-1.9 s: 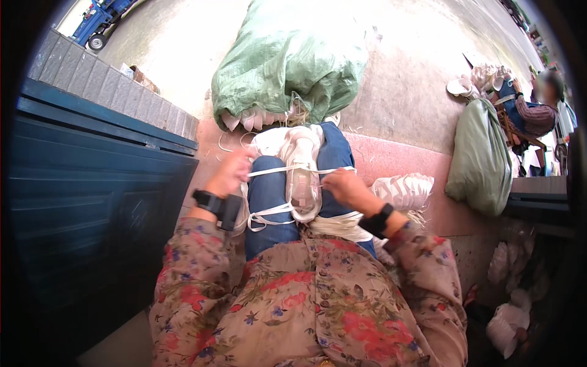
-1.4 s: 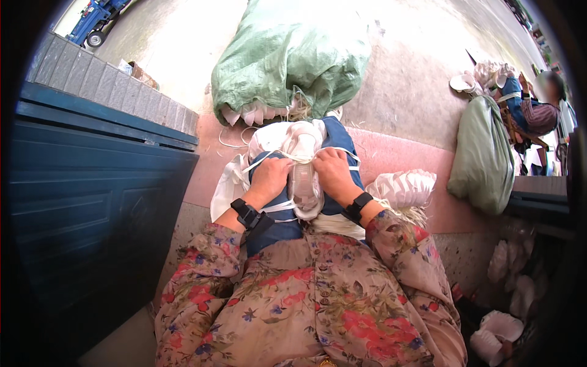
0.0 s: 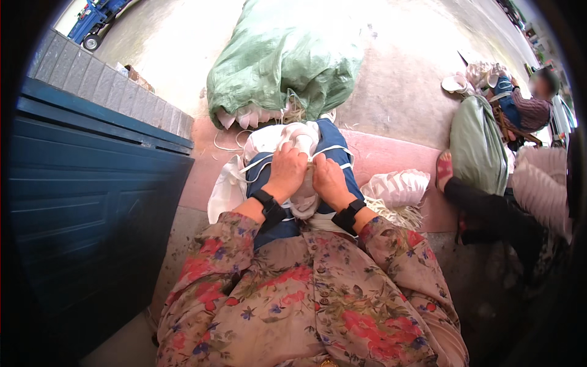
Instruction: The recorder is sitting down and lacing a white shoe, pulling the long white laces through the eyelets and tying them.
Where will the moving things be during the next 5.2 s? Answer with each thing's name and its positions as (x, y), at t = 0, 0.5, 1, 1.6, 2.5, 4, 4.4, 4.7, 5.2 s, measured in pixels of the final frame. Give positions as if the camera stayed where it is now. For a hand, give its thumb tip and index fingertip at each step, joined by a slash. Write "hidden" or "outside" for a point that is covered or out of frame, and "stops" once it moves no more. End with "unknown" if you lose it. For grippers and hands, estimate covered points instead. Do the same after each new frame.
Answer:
long white shoelace: (308, 160) (306, 148) (316, 166) (300, 159) (304, 164) (321, 164) (328, 159) (309, 159) (302, 166)
left hand: (305, 164)/(301, 160) (301, 145)/(296, 144) (301, 151)/(303, 148) (283, 162)/(281, 163) (299, 174)/(292, 164) (324, 167)/(325, 157) (330, 159)/(328, 161) (283, 127)/(285, 125) (178, 130)/(182, 133)

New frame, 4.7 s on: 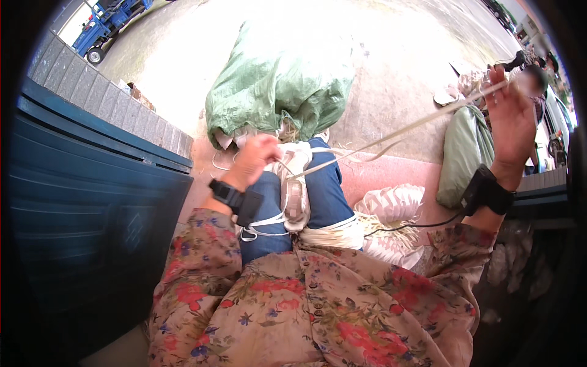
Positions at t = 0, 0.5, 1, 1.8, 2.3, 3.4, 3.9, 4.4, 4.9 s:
long white shoelace: (298, 175) (296, 182) (294, 182) (294, 179) (295, 178) (299, 178) (306, 177) (303, 157) (329, 175)
left hand: (277, 145)/(280, 144) (180, 146)/(183, 148) (277, 191)/(280, 189) (276, 179)/(273, 184) (279, 182)/(276, 183) (285, 190)/(282, 187) (299, 180)/(299, 172) (303, 154)/(301, 145) (307, 167)/(309, 160)
right hand: (524, 100)/(513, 86) (347, 189)/(344, 190) (310, 192)/(310, 193) (309, 188)/(314, 189) (310, 189)/(316, 191) (311, 191)/(316, 190) (311, 188)/(314, 187) (308, 188)/(309, 189) (530, 135)/(528, 128)

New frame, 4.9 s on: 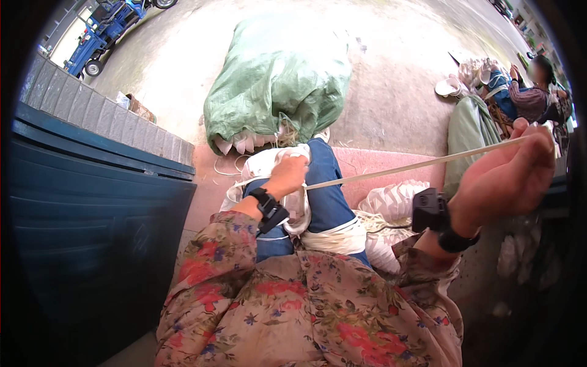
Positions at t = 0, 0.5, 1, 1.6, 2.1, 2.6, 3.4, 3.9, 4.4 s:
long white shoelace: (310, 186) (295, 184) (291, 179) (291, 185) (288, 189) (289, 192) (287, 179) (285, 183) (298, 182)
left hand: (302, 171)/(303, 164) (275, 182)/(274, 182) (272, 186)/(272, 186) (288, 200)/(283, 187) (291, 199)/(277, 182) (284, 196)/(276, 186) (281, 178)/(281, 176) (279, 164)/(277, 163) (289, 172)/(288, 167)
right hand: (527, 127)/(525, 118) (296, 189)/(295, 198) (284, 192)/(285, 191) (298, 197)/(301, 196) (418, 158)/(412, 165) (491, 91)/(490, 88) (415, 131)/(402, 131) (392, 160)/(381, 161) (392, 154)/(382, 157)

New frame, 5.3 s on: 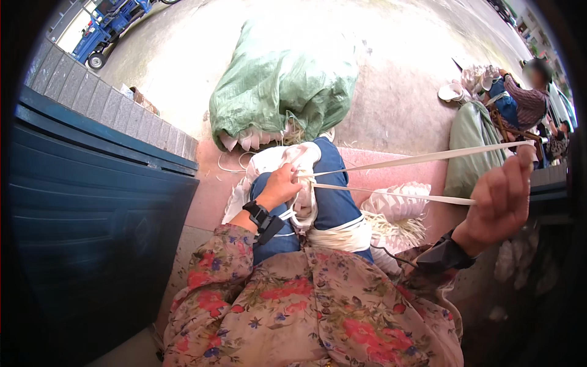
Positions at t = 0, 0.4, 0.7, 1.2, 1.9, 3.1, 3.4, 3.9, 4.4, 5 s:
long white shoelace: (310, 179) (321, 179) (311, 170) (312, 178) (294, 179) (304, 189) (304, 188) (308, 190) (307, 185) (303, 189)
left hand: (300, 184)/(294, 172) (316, 171)/(318, 179) (304, 161)/(310, 174) (313, 170)/(316, 174) (116, 153)/(119, 154) (296, 189)/(292, 189) (300, 189)/(300, 189) (304, 186)/(304, 178) (303, 191)/(301, 179) (291, 200)/(284, 203)
right hand: (528, 164)/(528, 165) (500, 111)/(494, 113) (490, 77)/(499, 84) (505, 129)/(496, 117) (297, 208)/(302, 212) (310, 204)/(308, 213) (310, 204)/(308, 213) (310, 204)/(311, 217) (314, 187)/(319, 191) (321, 183)/(319, 188)

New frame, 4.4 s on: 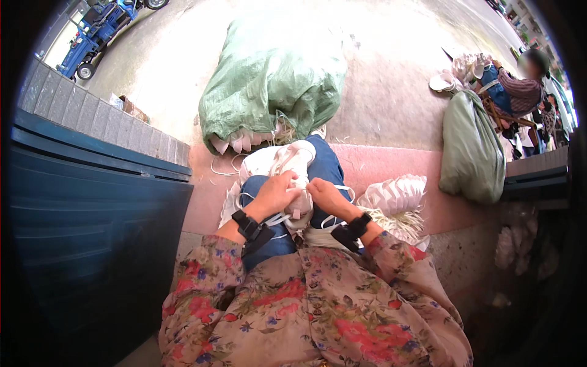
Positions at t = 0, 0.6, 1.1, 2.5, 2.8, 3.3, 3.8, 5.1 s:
left hand: (296, 191)/(294, 178) (284, 200)/(277, 204) (297, 204)/(292, 209) (292, 188)/(299, 178) (182, 173)/(182, 165) (207, 178)/(209, 173) (279, 173)/(282, 168) (288, 182)/(290, 179)
right hand: (307, 186)/(313, 190) (314, 181)/(313, 186) (307, 195)/(307, 190) (300, 188)/(297, 187) (384, 177)/(377, 175) (377, 181)/(377, 176) (306, 203)/(310, 197) (304, 186)/(300, 182)

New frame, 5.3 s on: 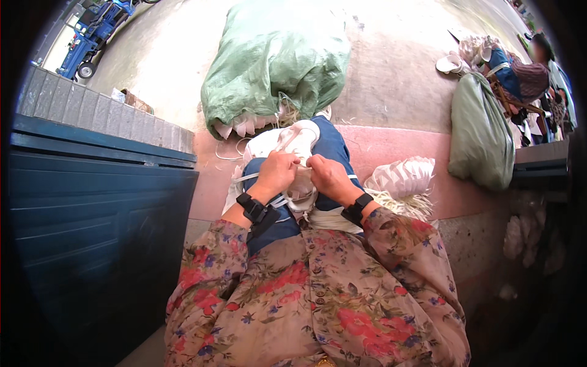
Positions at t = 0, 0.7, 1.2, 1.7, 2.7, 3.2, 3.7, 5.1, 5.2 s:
left hand: (294, 165)/(295, 163) (302, 169)/(301, 166) (281, 172)/(277, 169) (229, 168)/(227, 168) (149, 104)/(160, 99) (277, 174)/(281, 168) (278, 175)/(278, 175) (289, 173)/(285, 174) (289, 174)/(284, 174)
right hand: (315, 170)/(310, 164) (306, 163)/(307, 161) (308, 171)/(307, 162) (323, 187)/(322, 182) (371, 176)/(365, 173) (322, 176)/(324, 180) (315, 178)/(314, 178) (316, 180)/(321, 180) (318, 177)/(321, 176)

